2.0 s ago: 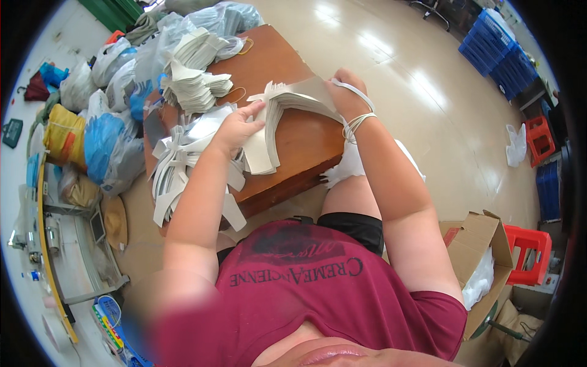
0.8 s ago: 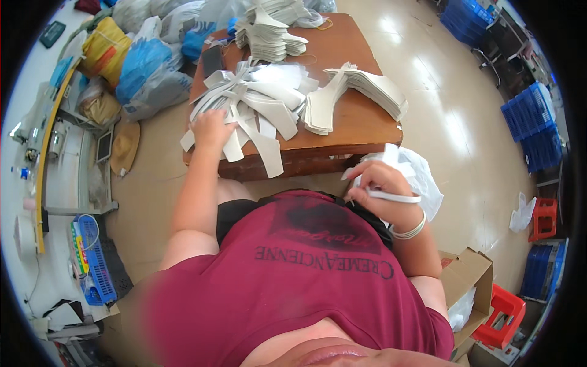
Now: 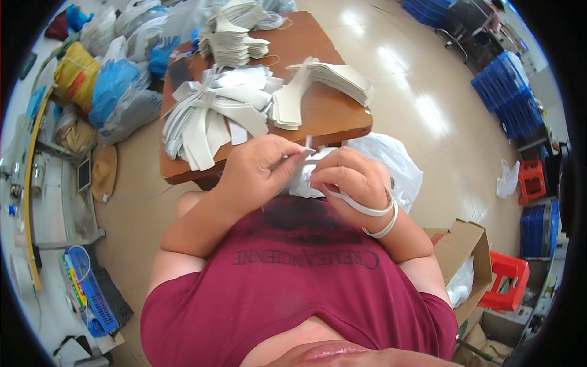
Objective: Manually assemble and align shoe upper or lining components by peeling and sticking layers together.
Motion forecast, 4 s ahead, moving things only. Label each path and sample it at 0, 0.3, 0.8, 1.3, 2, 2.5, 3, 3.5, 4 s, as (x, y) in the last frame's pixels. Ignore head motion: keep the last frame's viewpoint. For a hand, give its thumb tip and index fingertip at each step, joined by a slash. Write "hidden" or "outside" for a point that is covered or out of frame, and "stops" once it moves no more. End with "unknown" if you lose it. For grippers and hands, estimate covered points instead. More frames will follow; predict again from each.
cream Y-shaped shoe piece: (299, 161) (319, 165) (311, 161) (318, 174) (323, 161) (321, 155) (322, 150) (315, 143) (303, 148)
bunch of translucent white backing films: (310, 176) (323, 180) (322, 177) (320, 171) (324, 177) (325, 183) (327, 184) (324, 181) (315, 178)
left hand: (295, 158)/(298, 150) (310, 168)/(320, 159) (303, 184)/(316, 176) (309, 181)/(318, 173) (316, 164)/(319, 160) (311, 158)/(313, 156) (314, 159)/(314, 157) (314, 150)/(314, 147) (299, 133)/(303, 139)
right hand: (324, 187)/(319, 182) (333, 174)/(331, 168) (331, 179)/(327, 169) (330, 185)/(328, 181) (332, 173)/(331, 166) (330, 173)/(327, 162) (330, 175)/(330, 162) (334, 176)/(328, 165) (329, 184)/(331, 184)

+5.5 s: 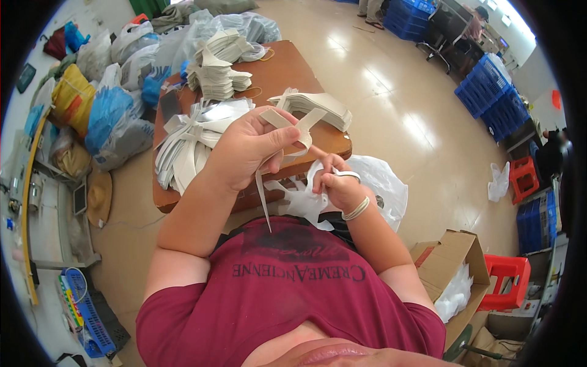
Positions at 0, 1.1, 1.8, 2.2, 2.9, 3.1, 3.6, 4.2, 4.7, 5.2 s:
cream Y-shaped shoe piece: (295, 130) (285, 97) stops
cream Y-shaped shoe piece: hidden hidden hidden hidden hidden (190, 143) (192, 140) (189, 132) (277, 204) (289, 201)
bunch of translucent white backing films: (305, 197) (329, 166) (332, 156) (334, 157) (279, 200) (268, 205) (270, 206) (268, 205) (283, 216) (287, 209)
left hand: (291, 128)/(292, 121) (271, 105)/(275, 102) (281, 117)/(280, 105) (280, 120)/(276, 106) (179, 141)/(174, 136) (193, 149)/(186, 142) (190, 142)/(188, 137) (193, 129)/(193, 127) (277, 204)/(281, 193) (278, 207)/(290, 197)
right hand: (322, 177)/(330, 174) (343, 113)/(350, 119) (340, 103)/(347, 103) (330, 113)/(340, 109) (299, 220)/(296, 216) (293, 220)/(292, 216) (293, 221)/(291, 217) (296, 217)/(291, 215) (296, 211)/(286, 208) (300, 204)/(294, 203)

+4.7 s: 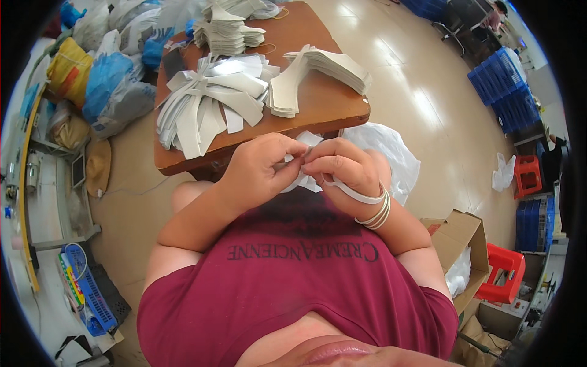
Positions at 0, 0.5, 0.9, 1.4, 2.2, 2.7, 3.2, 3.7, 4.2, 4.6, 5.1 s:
cream Y-shaped shoe piece: (299, 163) (315, 159) (308, 158) (305, 156) (308, 145) (305, 143) (235, 104) (208, 71) (308, 83) (297, 112) (310, 46)
bunch of translucent white backing films: (307, 176) (311, 169) (305, 179) (305, 161) (304, 176) (301, 179) (304, 163) (337, 160) (299, 164) (337, 158) (343, 118)
left hand: (298, 163)/(304, 151) (300, 167)/(315, 155) (297, 175)/(306, 168) (303, 167)/(307, 160) (302, 151)/(308, 154) (297, 139)/(304, 142) (214, 87)/(225, 89) (194, 75)/(204, 67) (289, 94)/(297, 98) (270, 112)/(281, 97) (296, 70)/(299, 56)
right hand: (320, 172)/(312, 168) (325, 164)/(321, 162) (322, 159)/(326, 141) (322, 167)/(315, 157) (321, 161)/(315, 152) (320, 165)/(316, 162) (333, 184)/(332, 184) (364, 165)/(371, 167) (321, 160)/(338, 158) (362, 139)/(371, 145) (356, 62)/(364, 69)

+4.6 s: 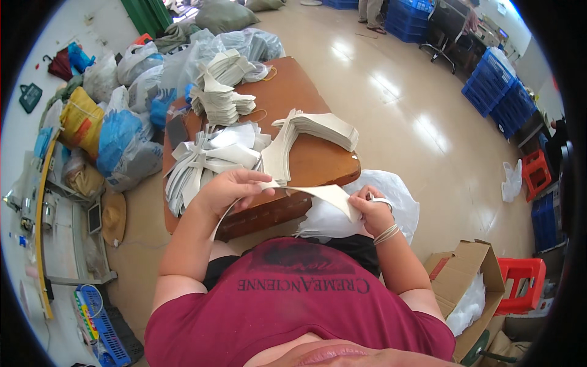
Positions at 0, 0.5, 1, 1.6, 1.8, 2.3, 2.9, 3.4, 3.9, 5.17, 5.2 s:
cream Y-shaped shoe piece: (280, 187) (292, 113) (293, 121) (289, 120) (290, 120) (285, 124) stops
cream Y-shaped shoe piece: hidden hidden hidden hidden hidden hidden (213, 166) (211, 182) (282, 233) (279, 229) (279, 226)
bunch of translucent white backing films: (328, 218) (334, 177) (338, 175) (333, 173) (332, 176) (297, 208) (272, 231) (265, 239) (279, 237) stops
left hand: (258, 187)/(269, 169) (284, 137)/(286, 120) (286, 143)/(282, 121) (289, 143)/(276, 126) (291, 142)/(276, 128) (215, 182)/(203, 173) (213, 173)/(208, 173) (215, 190)/(215, 190) (279, 240)/(281, 233) (278, 235)/(279, 228) (278, 233)/(279, 227)
right hand: (351, 197)/(361, 200) (339, 119)/(349, 124) (339, 120)/(349, 118) (332, 133)/(340, 125) (332, 135)/(341, 127) (286, 245)/(296, 237) (278, 255)/(279, 247) (287, 246)/(279, 247) (290, 250)/(284, 250) (286, 236)/(279, 231) (285, 234)/(278, 229)

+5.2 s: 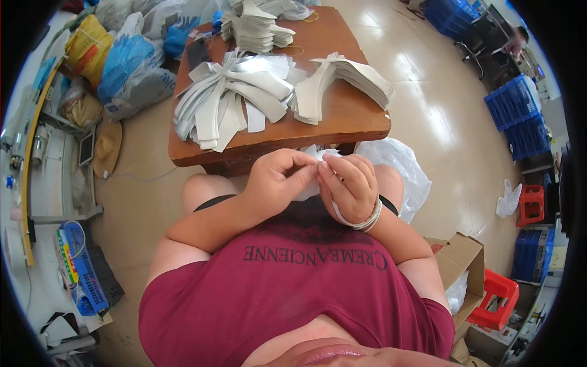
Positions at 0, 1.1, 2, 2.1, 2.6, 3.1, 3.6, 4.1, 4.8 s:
cream Y-shaped shoe piece: (318, 163) (320, 170) (316, 160) (315, 162) (312, 161) (304, 156) (304, 140) (305, 144) (178, 86)
bunch of translucent white backing films: (313, 176) (316, 177) (305, 184) (306, 189) (306, 189) (301, 187) (301, 185) (299, 189) (362, 167)
left hand: (315, 171)/(315, 164) (309, 171)/(321, 163) (308, 163)/(313, 161) (308, 161)/(312, 160) (307, 161)/(309, 159) (295, 140)/(301, 145) (285, 124)/(293, 126) (303, 144)/(308, 144) (175, 83)/(182, 77)
right hand: (322, 173)/(321, 164) (334, 175)/(329, 169) (323, 174)/(323, 167) (322, 173)/(322, 167) (323, 175)/(321, 167) (323, 176)/(323, 172) (322, 178)/(325, 175) (321, 176)/(326, 172) (393, 185)/(401, 183)

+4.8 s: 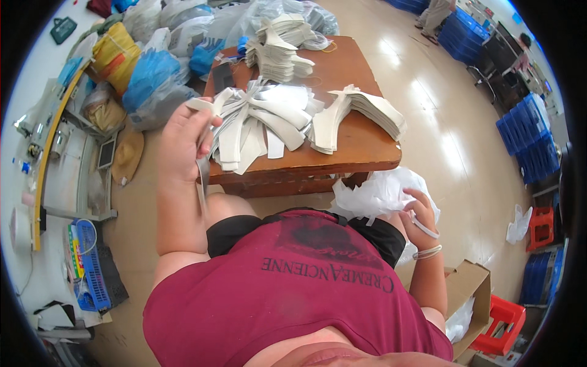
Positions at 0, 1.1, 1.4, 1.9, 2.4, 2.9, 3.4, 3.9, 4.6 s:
cream Y-shaped shoe piece: (207, 110) (340, 139) (344, 124) (341, 120) (323, 141) (349, 94) stops
bunch of translucent white backing films: (371, 195) (366, 196) (368, 191) (369, 202) (373, 193) (378, 169) (370, 169) stops
left hand: (205, 107)/(212, 102) (334, 137)/(342, 144) (343, 128)/(348, 138) (333, 118)/(341, 119) (295, 142)/(307, 137) (335, 105)/(335, 100) (335, 120)/(331, 93) (343, 112)/(329, 81) (342, 113)/(328, 82)
right hand: (400, 213)/(407, 211) (400, 168)/(402, 175) (381, 152)/(384, 161) (367, 174)/(378, 180) (392, 167)/(400, 177) (394, 104)/(398, 111) (380, 121)/(389, 119) (383, 126)/(389, 121) (380, 126)/(387, 123)

